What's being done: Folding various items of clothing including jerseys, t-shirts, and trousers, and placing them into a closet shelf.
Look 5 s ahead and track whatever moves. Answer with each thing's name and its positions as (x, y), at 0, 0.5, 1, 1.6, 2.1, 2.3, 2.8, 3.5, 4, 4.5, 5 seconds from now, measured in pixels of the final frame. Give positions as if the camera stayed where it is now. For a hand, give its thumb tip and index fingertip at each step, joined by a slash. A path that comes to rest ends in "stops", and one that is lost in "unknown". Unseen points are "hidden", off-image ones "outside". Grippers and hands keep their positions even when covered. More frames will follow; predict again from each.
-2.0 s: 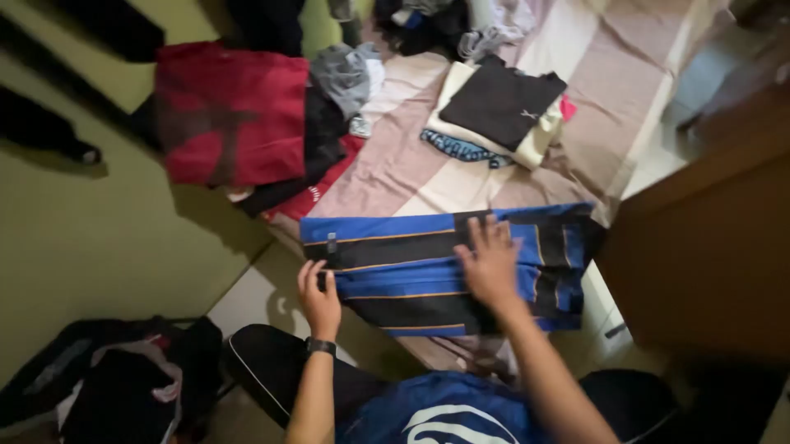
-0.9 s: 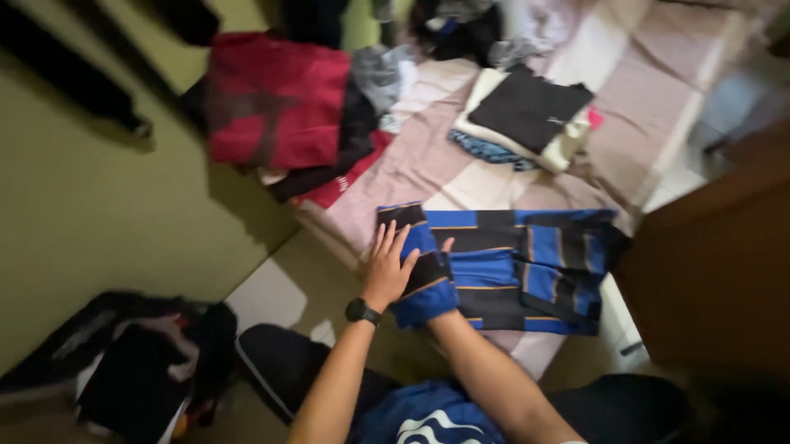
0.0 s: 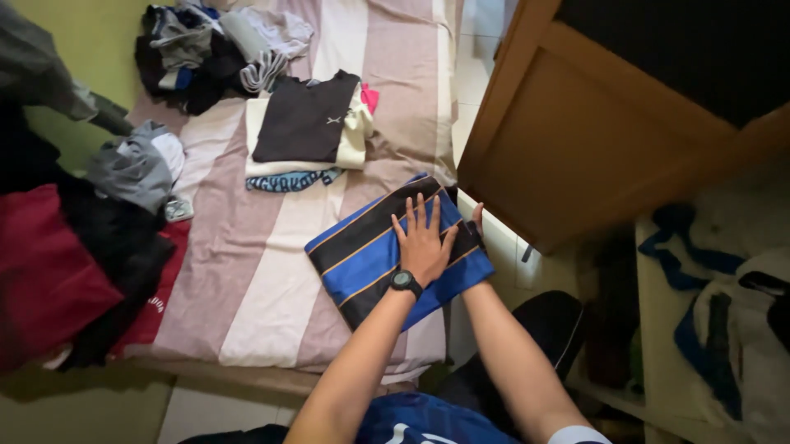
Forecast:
blue and black striped jersey: (397, 254) (391, 252) (384, 250) (373, 260) (325, 294) (331, 289) (324, 282) (325, 209) (311, 288) (325, 290) (331, 293)
left hand: (455, 228)/(434, 196) (451, 240)/(446, 212) (347, 264)/(318, 271) (329, 271)/(314, 255) (259, 307)/(258, 289) (262, 275)/(263, 276) (267, 292)/(251, 290) (290, 220)/(311, 181) (365, 368)/(367, 331) (249, 299)/(250, 313) (251, 301)/(250, 312)
right hand: (483, 200)/(431, 192) (474, 197)/(460, 191) (389, 224)/(411, 193) (357, 244)/(386, 215) (355, 240)/(362, 212) (355, 241)/(348, 203) (320, 254)/(341, 211) (298, 213)/(309, 208) (368, 212)/(345, 233) (362, 266)/(385, 256) (348, 238)/(369, 236)

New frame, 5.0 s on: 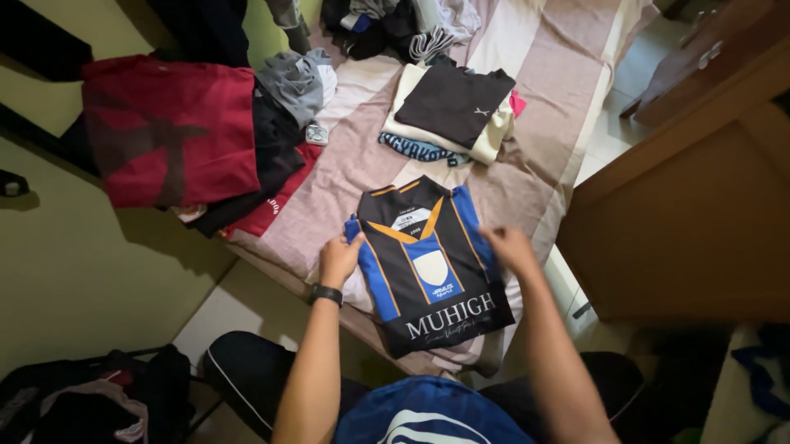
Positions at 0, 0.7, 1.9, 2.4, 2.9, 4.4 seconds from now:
blue and black striped jersey: (431, 268) (435, 273) (474, 250) (506, 326) (649, 434) outside
left hand: (361, 233)/(350, 241) (379, 246)/(375, 255) (396, 232)/(413, 243) (431, 290)/(439, 300) (568, 371)/(566, 384) outside
right hand: (477, 230)/(489, 238) (454, 229)/(469, 221) (551, 249)/(534, 245) (598, 354)/(574, 343) outside outside

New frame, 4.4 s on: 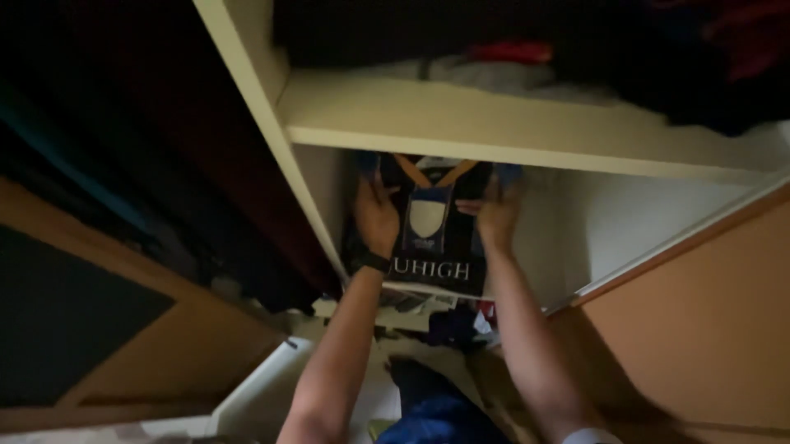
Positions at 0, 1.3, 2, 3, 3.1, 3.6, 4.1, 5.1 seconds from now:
blue and black striped jersey: (428, 222) (433, 210) (425, 212) (421, 219) (421, 213) (425, 191) (423, 193) (410, 172)
left hand: (380, 172)/(380, 168) (377, 190)/(377, 190) (370, 151)/(371, 146) (417, 175)/(402, 155) (417, 191)/(401, 169) (415, 223)/(388, 190) (413, 226)/(392, 194) (388, 333)/(398, 313)
right hand: (494, 173)/(496, 168) (494, 193)/(487, 199) (487, 142)/(486, 137) (422, 197)/(436, 178) (423, 220)/(442, 185) (428, 237)/(448, 202) (423, 232)/(443, 199) (393, 210)/(407, 176)

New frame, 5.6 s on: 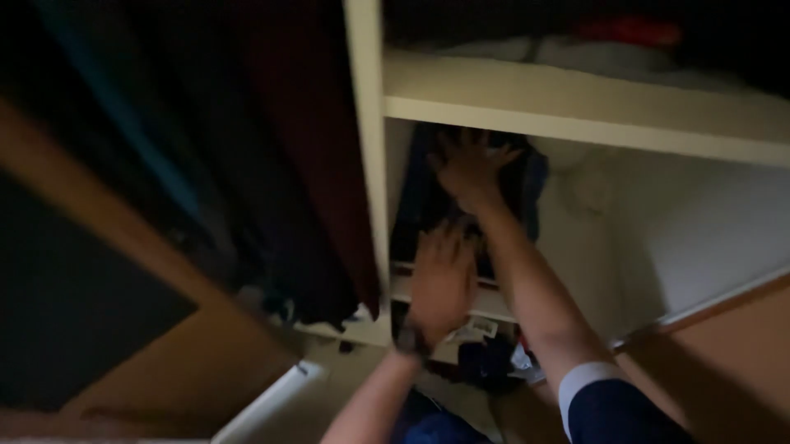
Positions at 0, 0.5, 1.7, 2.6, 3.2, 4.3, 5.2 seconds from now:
blue and black striped jersey: (467, 197) (455, 166) (398, 177) hidden hidden hidden hidden
left hand: (468, 266)/(469, 239) (465, 154)/(434, 121) (352, 410)/(341, 379) outside outside outside outside
right hand: (429, 154)/(447, 124) (456, 142)/(475, 121) (337, 325)/(331, 302) outside outside outside outside

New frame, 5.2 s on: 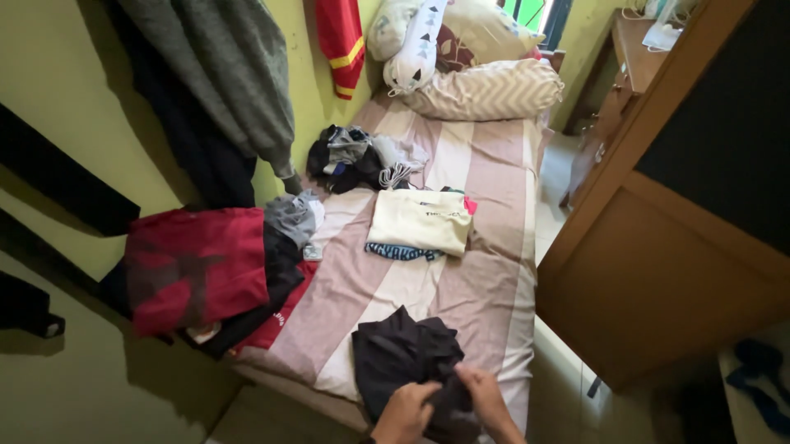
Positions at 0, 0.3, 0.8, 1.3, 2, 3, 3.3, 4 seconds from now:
black t-shirt with small white logo: (411, 368) (409, 326) (426, 297) (423, 340) (412, 319) (428, 285) (449, 229) (394, 304)
left hand: (427, 398)/(435, 379) (425, 326)/(428, 314) (401, 254)/(409, 240) (445, 259)/(443, 230) (401, 378)/(395, 337) (319, 248)/(322, 233) (314, 213)/(323, 203) (275, 396)/(299, 383)
right hand: (455, 368)/(451, 378) (442, 352)/(438, 311) (472, 347)/(465, 326) (447, 367)/(454, 371) (459, 341)/(457, 334) (547, 221)/(566, 210) (547, 176)/(588, 159) (499, 359)/(500, 360)

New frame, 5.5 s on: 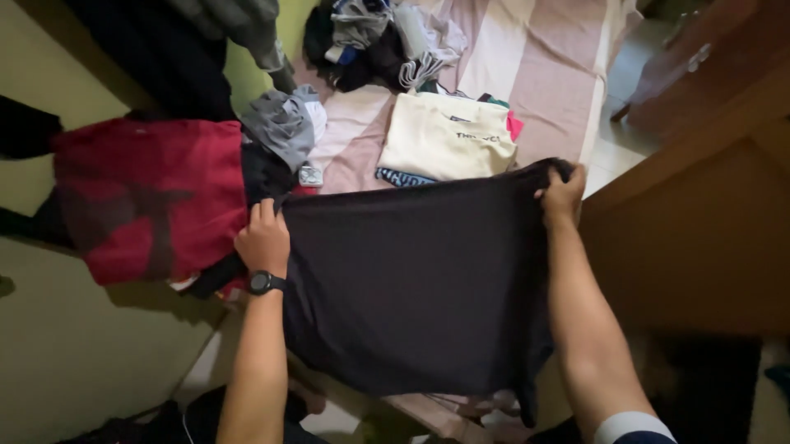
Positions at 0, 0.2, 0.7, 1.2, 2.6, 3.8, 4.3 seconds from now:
black t-shirt with small white logo: (417, 284) (421, 292) (419, 278) (407, 277) (426, 288) (411, 239) (416, 242)
left hand: (280, 209)/(272, 203) (295, 219)/(276, 210) (315, 326)/(290, 306) (300, 350)/(300, 352) (290, 359)/(305, 350) (275, 267)/(277, 268) (272, 258)/(264, 260)
right hand: (547, 171)/(554, 169) (537, 176)/(551, 170) (522, 323)/(545, 315) (513, 346)/(519, 353) (551, 390)/(542, 369) (531, 283)/(531, 280) (534, 291)/(530, 292)

